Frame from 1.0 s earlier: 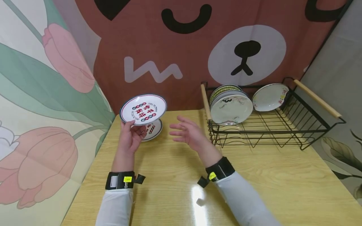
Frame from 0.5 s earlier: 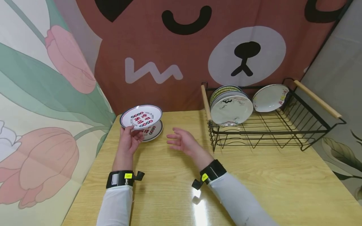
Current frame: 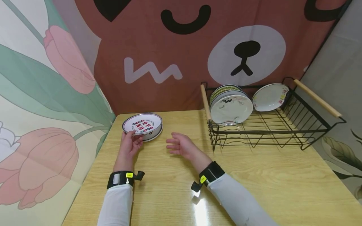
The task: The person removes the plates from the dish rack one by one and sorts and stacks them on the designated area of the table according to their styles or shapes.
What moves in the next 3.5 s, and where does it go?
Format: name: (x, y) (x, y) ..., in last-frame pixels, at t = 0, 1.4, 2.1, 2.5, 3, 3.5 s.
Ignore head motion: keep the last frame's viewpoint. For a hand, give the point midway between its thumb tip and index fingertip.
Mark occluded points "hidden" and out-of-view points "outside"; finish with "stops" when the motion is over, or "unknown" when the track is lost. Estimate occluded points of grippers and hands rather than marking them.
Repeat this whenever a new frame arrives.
left hand: (132, 129) (136, 133) (137, 137) (135, 136) (133, 123) (157, 121)
right hand: (174, 134) (173, 135) (172, 136) (172, 136) (173, 123) (207, 86)

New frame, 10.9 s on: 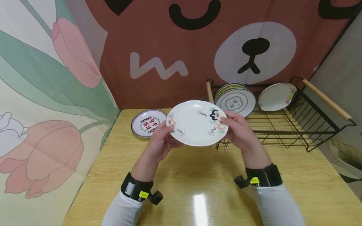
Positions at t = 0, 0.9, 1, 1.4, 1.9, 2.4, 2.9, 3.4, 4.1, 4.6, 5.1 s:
white plate with flowers and script: (197, 123) (195, 122) (194, 122) (180, 113) (165, 109) (152, 112) (150, 118) (149, 121) stops
left hand: (178, 122) (174, 121) (173, 120) (162, 116) (150, 114) (140, 119) (138, 124) (138, 127) stops
right hand: (219, 115) (218, 114) (218, 113) (211, 115) (191, 118) (182, 123) (176, 130) (172, 133) (172, 136) stops

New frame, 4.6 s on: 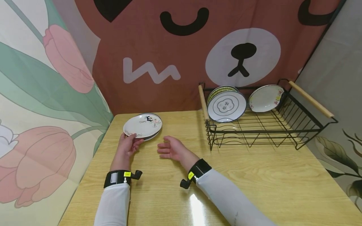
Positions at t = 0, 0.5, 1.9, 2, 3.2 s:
left hand: (132, 132) (132, 133) (127, 130) (128, 127) (166, 121)
right hand: (165, 139) (164, 139) (164, 136) (163, 135) (198, 90)

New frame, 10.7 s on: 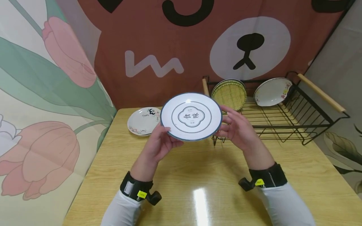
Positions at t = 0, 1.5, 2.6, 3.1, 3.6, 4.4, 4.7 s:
blue-rimmed plate with black characters: (191, 117) (147, 109) (145, 118) stops
left hand: (173, 119) (138, 117) (137, 125) (137, 126) (136, 127) (132, 128) (131, 124)
right hand: (223, 109) (177, 123) (169, 132) unknown

